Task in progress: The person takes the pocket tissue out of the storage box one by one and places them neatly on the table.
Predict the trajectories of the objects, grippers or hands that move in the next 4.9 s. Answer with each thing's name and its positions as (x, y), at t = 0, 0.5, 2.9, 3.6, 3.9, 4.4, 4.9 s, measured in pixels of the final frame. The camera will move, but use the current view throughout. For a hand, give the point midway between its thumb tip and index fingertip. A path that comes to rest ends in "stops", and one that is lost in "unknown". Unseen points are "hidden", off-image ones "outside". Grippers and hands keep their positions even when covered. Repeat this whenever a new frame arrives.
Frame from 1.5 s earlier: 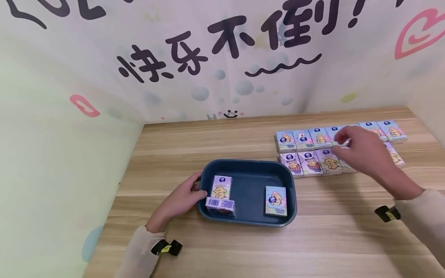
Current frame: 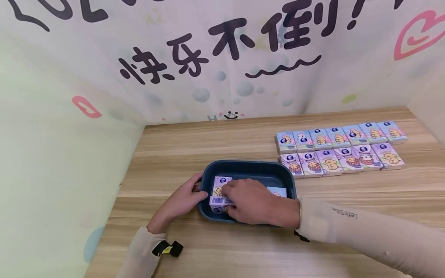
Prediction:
purple tissue pack with cupcake cartoon: (220, 204) (246, 183) hidden (409, 153) stops
light blue tissue pack: (277, 193) (277, 193) (277, 193) (277, 193) (274, 202) (272, 203) (265, 202)
right hand: (223, 202) (249, 182) (394, 142) (281, 175) (269, 197) (266, 201) (259, 193)

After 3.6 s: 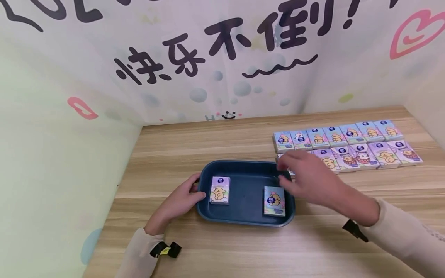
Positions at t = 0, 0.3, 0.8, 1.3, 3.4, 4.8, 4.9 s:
light blue tissue pack: (274, 202) (271, 202) (269, 203) (261, 202) hidden hidden hidden
right hand: (278, 175) (267, 197) (264, 200) (257, 193) unknown

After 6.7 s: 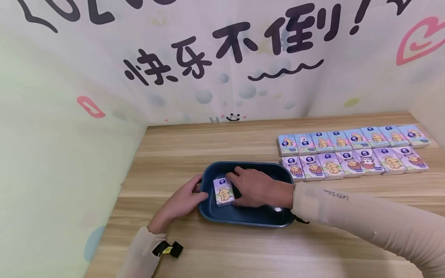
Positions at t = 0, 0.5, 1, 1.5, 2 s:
purple tissue pack with yellow puppy: (224, 192) (240, 199) (244, 202) (244, 198) (264, 188)
right hand: (229, 190) (243, 196) (242, 194) (244, 190) (261, 180)

